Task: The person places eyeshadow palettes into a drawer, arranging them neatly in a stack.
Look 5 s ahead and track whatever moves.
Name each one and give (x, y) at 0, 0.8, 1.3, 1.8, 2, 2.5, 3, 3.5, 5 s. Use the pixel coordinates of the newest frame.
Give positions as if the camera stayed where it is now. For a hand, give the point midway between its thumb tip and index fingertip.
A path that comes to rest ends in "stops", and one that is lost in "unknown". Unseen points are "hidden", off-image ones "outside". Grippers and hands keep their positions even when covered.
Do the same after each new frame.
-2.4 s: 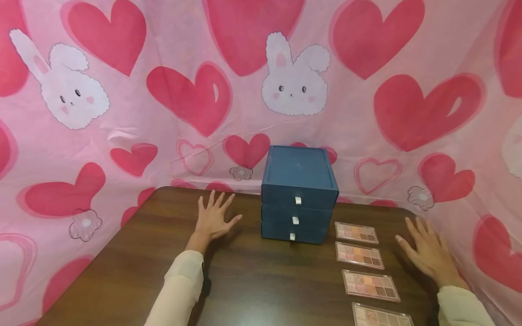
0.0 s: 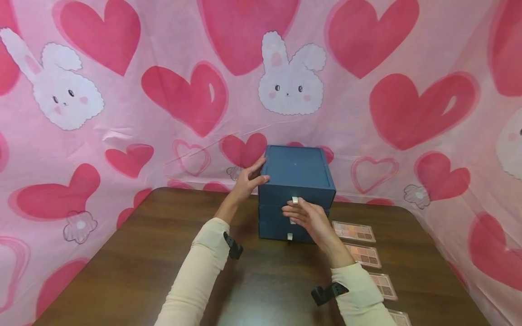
blue drawer with white pull tab: (297, 197) (297, 198) (297, 202) (298, 204) (298, 206) (298, 211) (299, 215) (298, 222) (299, 226)
right hand: (293, 202) (291, 208) (291, 211) (291, 218) (291, 222) (290, 231) (290, 240) (290, 253) (345, 260)

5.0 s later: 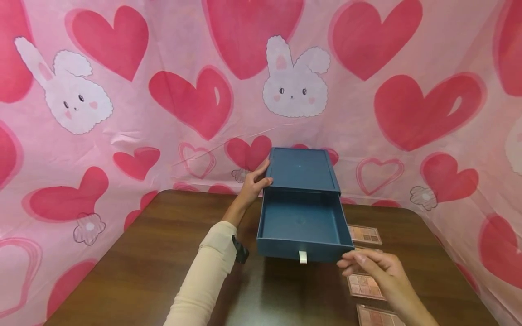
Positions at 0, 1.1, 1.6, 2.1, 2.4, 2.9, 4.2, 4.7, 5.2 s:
eyeshadow palette: (363, 235) (363, 235) (361, 234) (361, 234) (362, 234) (363, 228) (378, 210) (374, 206) (351, 206)
right hand: (352, 261) (375, 235) (371, 239) (370, 240) (371, 239) (373, 233) (394, 214) (391, 210) (364, 210)

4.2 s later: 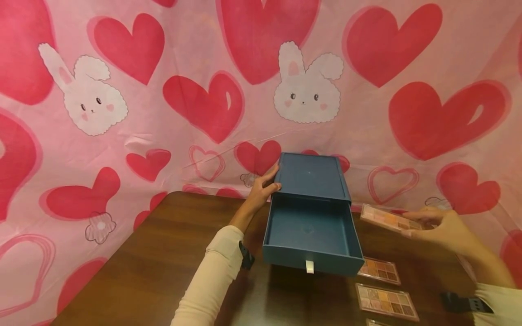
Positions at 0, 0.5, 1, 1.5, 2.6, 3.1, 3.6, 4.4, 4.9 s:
eyeshadow palette: (391, 221) (386, 216) (362, 216) (332, 216) (296, 230) stops
right hand: (408, 225) (405, 221) (376, 220) (344, 220) (305, 232) (306, 238) (308, 226) (344, 228) (377, 234)

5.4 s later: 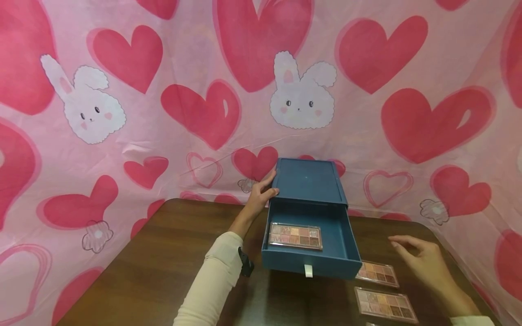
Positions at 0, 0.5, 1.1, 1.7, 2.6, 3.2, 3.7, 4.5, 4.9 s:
eyeshadow palette: (377, 273) (377, 273) (377, 273) (378, 275) (376, 274) (379, 268) (385, 259) (393, 247) (400, 240)
right hand: (395, 245) (392, 259) (381, 275) (388, 279) (390, 280) (396, 274) (405, 263) (416, 251) (425, 244)

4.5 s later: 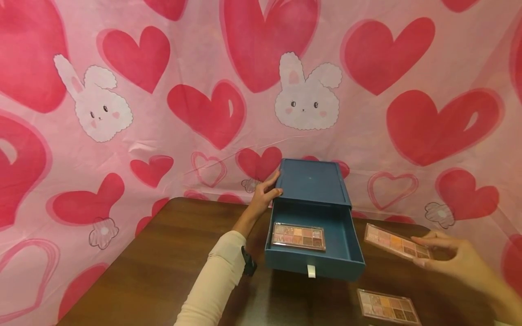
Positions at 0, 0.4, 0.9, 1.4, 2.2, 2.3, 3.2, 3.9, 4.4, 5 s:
eyeshadow palette: (397, 244) (403, 237) (385, 233) (359, 226) (320, 223) (316, 224) (299, 232) stops
right hand: (420, 253) (430, 246) (405, 239) (377, 235) (335, 228) (331, 229) (311, 235) (313, 237) (323, 228) (343, 236)

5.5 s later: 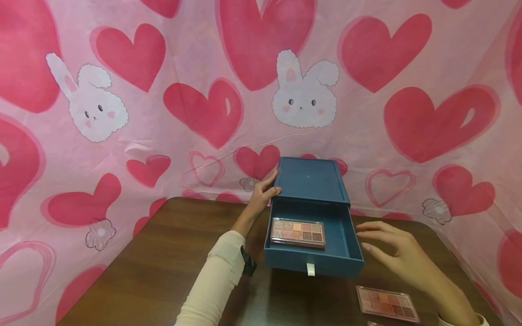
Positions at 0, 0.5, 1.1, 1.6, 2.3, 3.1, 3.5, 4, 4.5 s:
eyeshadow palette: (387, 303) (387, 303) (387, 303) (387, 303) (387, 305) (389, 304) (389, 300) (393, 293) (398, 283)
right hand: (361, 244) (381, 276) (397, 300) (400, 307) (403, 311) (406, 312) (409, 308) (413, 301) (419, 290)

